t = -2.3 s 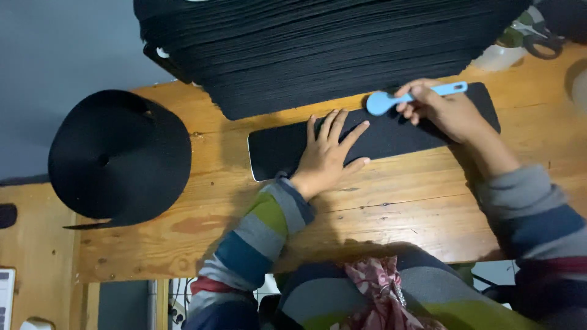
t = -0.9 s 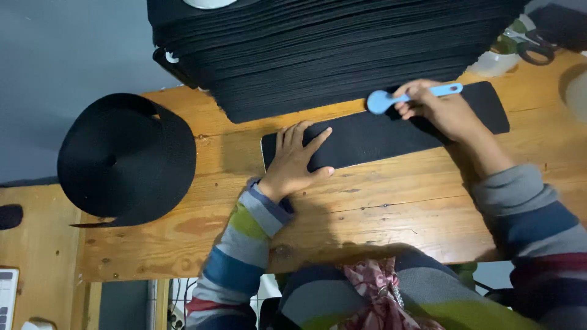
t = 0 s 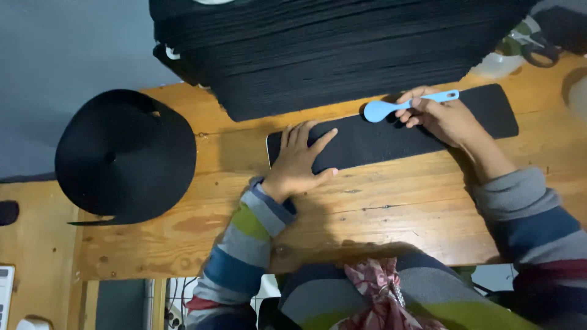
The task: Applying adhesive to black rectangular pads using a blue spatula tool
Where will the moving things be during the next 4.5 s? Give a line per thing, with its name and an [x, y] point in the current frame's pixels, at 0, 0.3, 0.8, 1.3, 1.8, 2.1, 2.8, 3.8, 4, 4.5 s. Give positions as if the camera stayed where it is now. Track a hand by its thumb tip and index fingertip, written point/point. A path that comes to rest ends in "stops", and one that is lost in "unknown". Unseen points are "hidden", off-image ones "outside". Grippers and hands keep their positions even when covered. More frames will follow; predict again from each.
light blue plastic spoon: [409, 104] [410, 103] [411, 100] [398, 158] [404, 109] [400, 117] [379, 153] [369, 114] [369, 113] [329, 117]
black rectangular pad with white backing: [393, 134] [393, 133] [395, 132] [396, 129] [400, 131] [409, 132] [416, 127] [415, 126] [416, 126] [415, 135]
left hand: [337, 170]/[336, 130] [333, 174]/[333, 131] [330, 173]/[327, 130] [330, 171]/[324, 125] [333, 170]/[328, 125] [343, 167]/[337, 123] [312, 169]/[299, 121] [300, 133]/[292, 119] [300, 136]/[293, 120] [296, 141]/[288, 118]
right hand: [412, 101]/[399, 98] [420, 93]/[400, 95] [420, 93]/[404, 92] [399, 143]/[388, 153] [411, 104]/[398, 106] [408, 108]/[391, 115] [388, 147]/[369, 152] [373, 108]/[361, 110] [374, 107]/[362, 109] [332, 110]/[320, 112]

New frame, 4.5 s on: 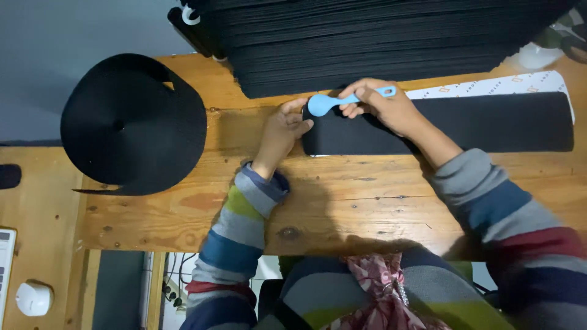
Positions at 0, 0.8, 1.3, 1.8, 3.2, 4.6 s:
light blue plastic spoon: [350, 99] [549, 99] [557, 111] [562, 110] outside [585, 89]
black rectangular pad with white backing: [438, 126] [400, 121] [393, 115] [387, 120] [399, 108] [398, 112]
left hand: [312, 123]/[304, 99] [278, 110]/[279, 89] [275, 113]/[273, 89] [267, 118]/[265, 95] [259, 118]/[259, 106] [260, 120]/[255, 93]
right hand: [355, 92]/[341, 93] [473, 112]/[487, 82] [483, 116]/[516, 78] [495, 107]/[520, 98] [541, 80]/[577, 100] [533, 81]/[567, 98]

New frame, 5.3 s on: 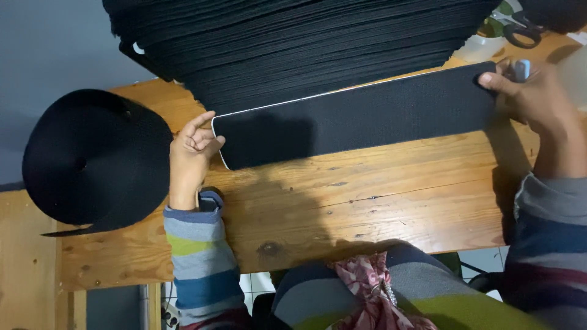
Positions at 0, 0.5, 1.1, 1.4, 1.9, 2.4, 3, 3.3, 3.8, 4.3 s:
light blue plastic spoon: [527, 78] [506, 87] [502, 89] [502, 91] [496, 92] [491, 91] [493, 92] [502, 87] [493, 94] [497, 102]
black rectangular pad with white backing: [358, 117] [349, 123] [345, 126] [341, 127] [342, 130] [341, 130] [342, 130] [343, 126] [340, 132] [332, 137]
left hand: [224, 139]/[213, 113] [225, 140]/[216, 118] [223, 142]/[214, 121] [222, 142]/[214, 120] [219, 146]/[212, 123] [217, 147]/[213, 122] [219, 148]/[213, 125] [219, 143]/[209, 124] [219, 147]/[208, 118] [347, 172]/[341, 119]
right hand: [482, 76]/[499, 84] [463, 89]/[498, 99] [456, 92]/[477, 102] [457, 92]/[475, 102] [458, 96]/[461, 104] [455, 94]/[464, 107] [459, 95]/[460, 102] [465, 87]/[466, 98] [454, 95]/[465, 112] [444, 101]/[446, 105]

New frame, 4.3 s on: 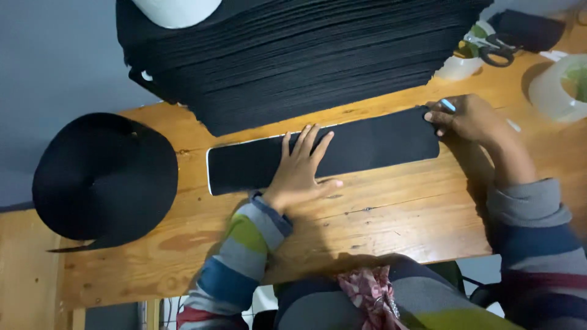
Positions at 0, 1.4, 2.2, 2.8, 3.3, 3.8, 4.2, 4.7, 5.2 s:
light blue plastic spoon: [477, 115] [464, 118] [464, 97] [431, 101] [435, 116] [448, 142] [447, 144] [440, 107] [437, 125]
black rectangular pad with white backing: [325, 151] [313, 156] [309, 160] stops
left hand: [339, 184]/[332, 133] [365, 172]/[362, 133] [370, 170]/[366, 133] [372, 172]/[374, 136] [371, 171]/[374, 136] [371, 172]/[374, 138] [372, 172]/[374, 138] [371, 173]/[373, 139] [367, 172]/[376, 138]
right hand: [428, 116]/[431, 119] [412, 123]/[430, 127] [441, 97]/[443, 104] [443, 82]/[425, 101] [447, 96]/[431, 115] [451, 120]/[444, 145] [448, 125]/[442, 148] [456, 88]/[438, 108] [446, 112]/[436, 137]

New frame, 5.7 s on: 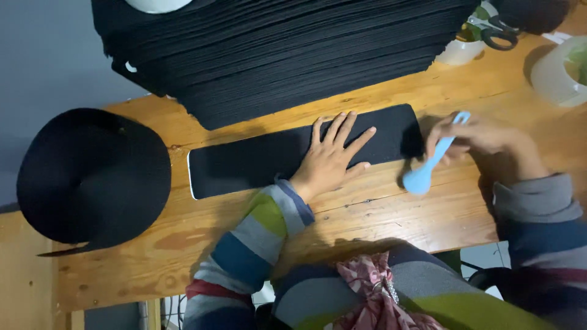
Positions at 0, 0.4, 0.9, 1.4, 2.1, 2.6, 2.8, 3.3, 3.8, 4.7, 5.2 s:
light blue plastic spoon: [437, 155] [440, 138] [443, 91] [451, 89] [449, 132] [451, 108] [444, 115] [449, 147] [451, 103] [428, 99] [442, 121]
right hand: [439, 131]/[430, 157] [449, 112]/[433, 141] [459, 67]/[438, 88] [473, 74]/[449, 86] [456, 113]/[441, 133] [471, 93]/[453, 108] [454, 98]/[442, 117] [450, 126]/[443, 153] [465, 81]/[450, 102] [444, 85]/[423, 97] [444, 101]/[436, 124]

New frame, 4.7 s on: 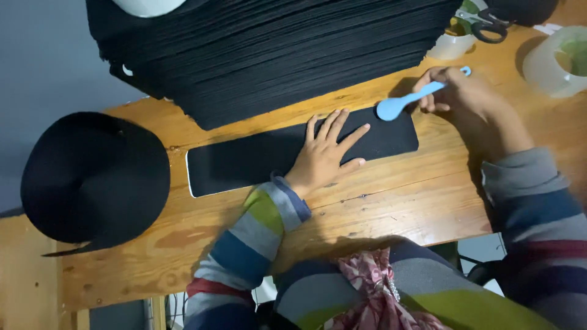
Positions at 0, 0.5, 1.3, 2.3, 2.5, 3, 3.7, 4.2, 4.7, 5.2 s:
light blue plastic spoon: [421, 93] [435, 115] [444, 94] [423, 125] [409, 98] [406, 134] [383, 95] [366, 94] [354, 109] [336, 147]
black rectangular pad with white backing: [303, 150] [303, 150] [331, 143] [334, 144] [337, 145] [335, 141] [350, 131] [354, 133] [359, 129] [371, 126]
left hand: [364, 160]/[368, 126] [364, 161]/[364, 125] [359, 161]/[359, 122] [362, 162]/[357, 119] [368, 162]/[360, 120] [335, 166]/[331, 126] [343, 164]/[330, 115] [312, 169]/[305, 128] [321, 166]/[304, 124] [291, 179]/[270, 125]
right hand: [436, 80]/[417, 92] [437, 95]/[430, 118] [453, 71]/[437, 98] [426, 104]/[421, 127] [424, 82]/[405, 97] [409, 107]/[408, 134] [395, 75]/[379, 87] [376, 73]/[362, 87] [362, 90]/[347, 103] [338, 124]/[330, 139]

